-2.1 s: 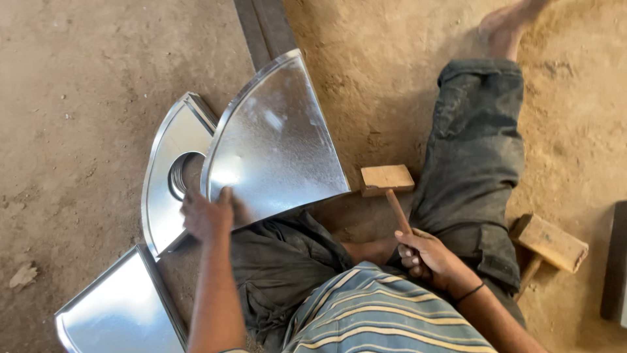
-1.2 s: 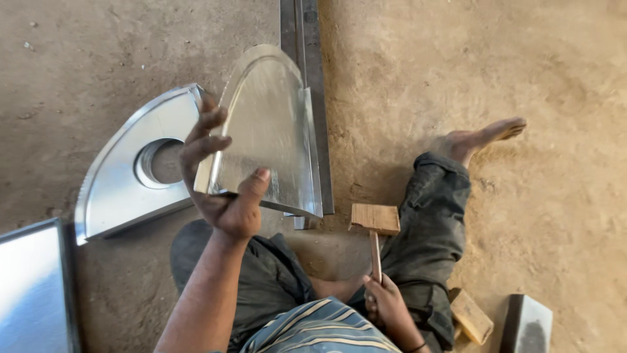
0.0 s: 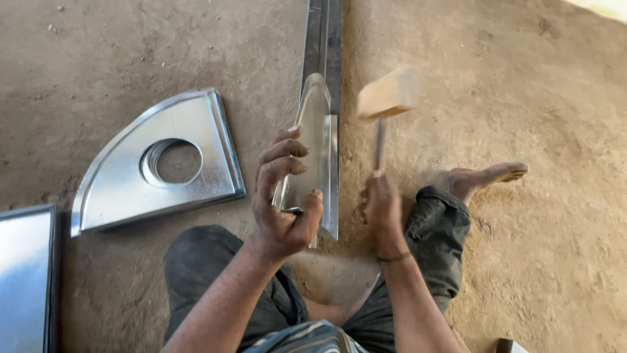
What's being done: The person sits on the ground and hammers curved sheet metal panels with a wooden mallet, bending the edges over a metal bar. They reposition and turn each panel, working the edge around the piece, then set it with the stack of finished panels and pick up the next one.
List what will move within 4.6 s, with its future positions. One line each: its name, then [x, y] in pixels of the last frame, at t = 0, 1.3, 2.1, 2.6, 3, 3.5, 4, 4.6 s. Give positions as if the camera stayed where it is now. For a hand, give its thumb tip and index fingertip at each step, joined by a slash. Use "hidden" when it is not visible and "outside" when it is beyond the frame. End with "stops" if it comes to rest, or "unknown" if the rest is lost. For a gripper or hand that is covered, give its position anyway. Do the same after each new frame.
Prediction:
quarter-circle sheet metal panel: [313, 157] [317, 149] [323, 156] [326, 168] [325, 185] [321, 196] [326, 188] [328, 161]
wooden mallet: [384, 113] [361, 225] [409, 221] [355, 189] [373, 158] [353, 141] [383, 123] [382, 169]
left hand: [313, 186]/[302, 168] [305, 172]/[297, 151] [318, 178]/[311, 157] [313, 207]/[304, 189] [317, 229]/[302, 216] [316, 250]/[295, 237] [320, 243]/[300, 230] [317, 183]/[310, 167]
right hand: [373, 174]/[368, 186] [367, 286]/[361, 295] [382, 282]/[371, 287] [365, 251]/[359, 257] [366, 227]/[357, 240] [352, 199]/[348, 211] [362, 197]/[356, 206] [370, 240]/[364, 249]

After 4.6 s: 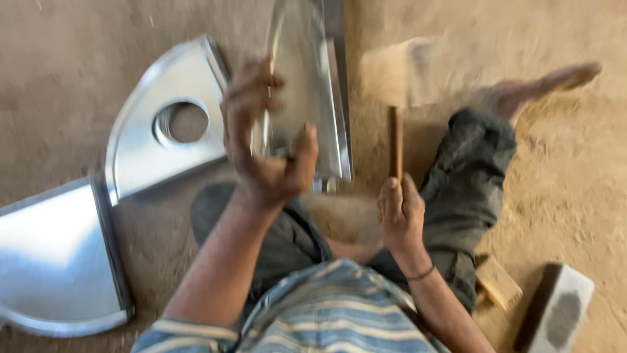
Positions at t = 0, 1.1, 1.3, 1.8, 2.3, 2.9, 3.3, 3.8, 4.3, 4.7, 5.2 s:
quarter-circle sheet metal panel: [302, 93] [316, 67] [318, 70] [333, 107] [331, 129] [321, 126] [269, 162] [274, 141] [279, 121] [283, 107] [292, 69]
wooden mallet: [396, 93] [367, 155] [394, 159] [377, 116] [346, 89] [355, 46] [396, 171] [383, 162] [379, 164] [387, 159] [387, 117]
left hand: [296, 121]/[279, 103] [313, 89]/[298, 63] [320, 87]/[303, 59] [327, 150]/[318, 133] [329, 180]/[312, 170] [320, 179]/[300, 163] [236, 147]/[215, 142] unknown
right hand: [387, 177]/[382, 186] [384, 220]/[383, 230] [387, 220]/[384, 231] [382, 193]/[380, 208] [364, 146]/[365, 162] [361, 114]/[359, 127] [382, 222]/[377, 222] [371, 214]/[373, 223] [369, 213]/[372, 220] [379, 213]/[379, 218] [394, 185]/[389, 196]

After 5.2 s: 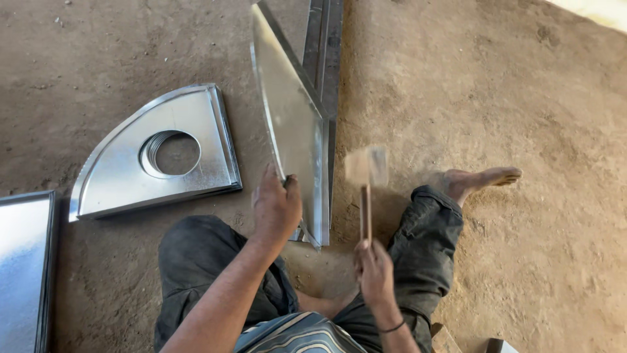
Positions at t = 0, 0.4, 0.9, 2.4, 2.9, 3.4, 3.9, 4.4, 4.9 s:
quarter-circle sheet metal panel: [296, 127] [304, 122] [309, 121] [301, 118] [310, 122] [313, 128] [316, 134] [311, 146] [308, 146]
wooden mallet: [365, 181] [347, 114] [361, 131] [356, 194] [352, 229] [340, 221] [365, 221] [390, 171] [344, 166]
left hand: [293, 177]/[285, 164] [302, 179]/[287, 156] [308, 178]/[291, 148] [289, 147]/[272, 123] [295, 146]/[280, 115] unknown
right hand: [366, 242]/[360, 252] [362, 159]/[351, 170] [368, 191]/[358, 200] [349, 265]/[341, 277] [349, 286]/[346, 291] [344, 296]/[341, 298] [360, 278]/[354, 283] [366, 245]/[357, 253] [351, 219]/[347, 228]

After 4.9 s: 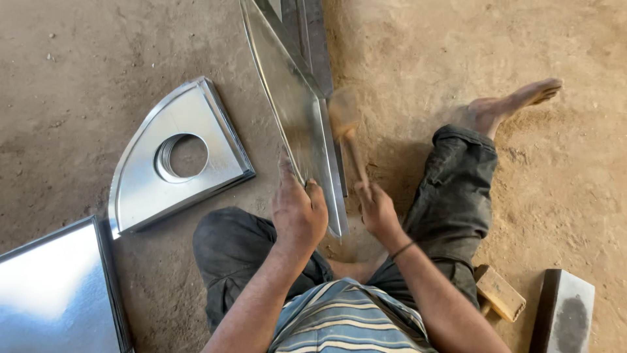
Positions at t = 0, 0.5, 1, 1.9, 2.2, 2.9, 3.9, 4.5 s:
quarter-circle sheet metal panel: [299, 118] [301, 124] [272, 164] [279, 176] [279, 176] [278, 167] [272, 155] [270, 150]
wooden mallet: [348, 127] [369, 74] [393, 148] [369, 132] [363, 135] [408, 144] [418, 187] [394, 214]
left hand: [310, 185]/[282, 149] [313, 195]/[284, 155] [231, 185]/[207, 171] [233, 179]/[218, 178] [235, 180]/[220, 181] [232, 175]/[217, 174] [226, 168]/[214, 169] [219, 166]/[209, 169]
right hand: [367, 181]/[365, 191] [362, 158]/[358, 173] [381, 203]/[388, 214] [362, 180]/[370, 184] [362, 182]/[367, 185] [377, 195]/[384, 199] [395, 248]/[401, 250] [389, 280]/[398, 283]

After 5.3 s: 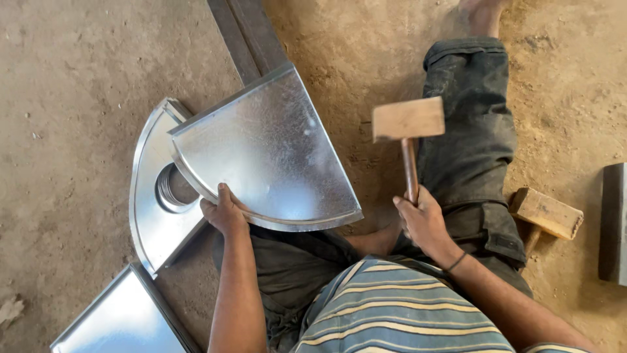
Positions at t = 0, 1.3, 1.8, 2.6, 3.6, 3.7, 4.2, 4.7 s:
quarter-circle sheet metal panel: [266, 157] [261, 158] [261, 154] [279, 131] [278, 130] [277, 136] [226, 217] [220, 178]
wooden mallet: [409, 134] [365, 122] [420, 132] [358, 144] [324, 139] [380, 124] [386, 145] [419, 143]
left hand: [221, 185]/[216, 188] [220, 188]/[217, 193] [217, 187]/[213, 191] [291, 175]/[294, 176] [285, 172]/[287, 175] [277, 175]/[281, 182] [197, 253]/[197, 245] [165, 200]/[163, 194]
right hand: [394, 203]/[402, 205] [374, 179]/[388, 180] [407, 204]/[415, 207] [392, 212]/[390, 216] [369, 198]/[374, 204] [378, 196]/[381, 197] [355, 139]/[350, 153] [419, 199]/[421, 204]

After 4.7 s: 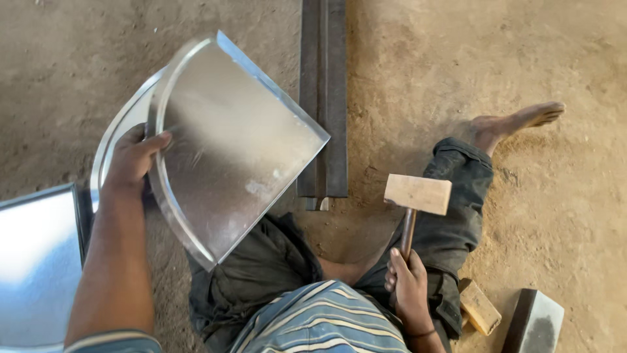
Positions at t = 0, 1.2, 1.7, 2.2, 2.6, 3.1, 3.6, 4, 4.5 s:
quarter-circle sheet metal panel: [230, 147] [261, 159] [264, 159] [269, 164] [269, 168] [274, 175] [274, 177] [278, 180] [273, 176]
wooden mallet: [415, 204] [410, 212] [375, 218] [430, 198] [374, 190] [414, 168] [406, 145] [386, 124] [399, 134]
left hand: [168, 138]/[166, 132] [196, 189]/[187, 189] [202, 187]/[192, 190] [203, 190]/[192, 193] [206, 191]/[192, 196] [211, 196]/[198, 200] stops
right hand: [396, 250]/[395, 255] [388, 270]/[393, 274] [384, 265]/[391, 269] [385, 245]/[391, 251] [380, 229]/[387, 235] [375, 210]/[381, 216] [373, 188]/[380, 195] [367, 166]/[373, 171] [367, 176]/[372, 181]

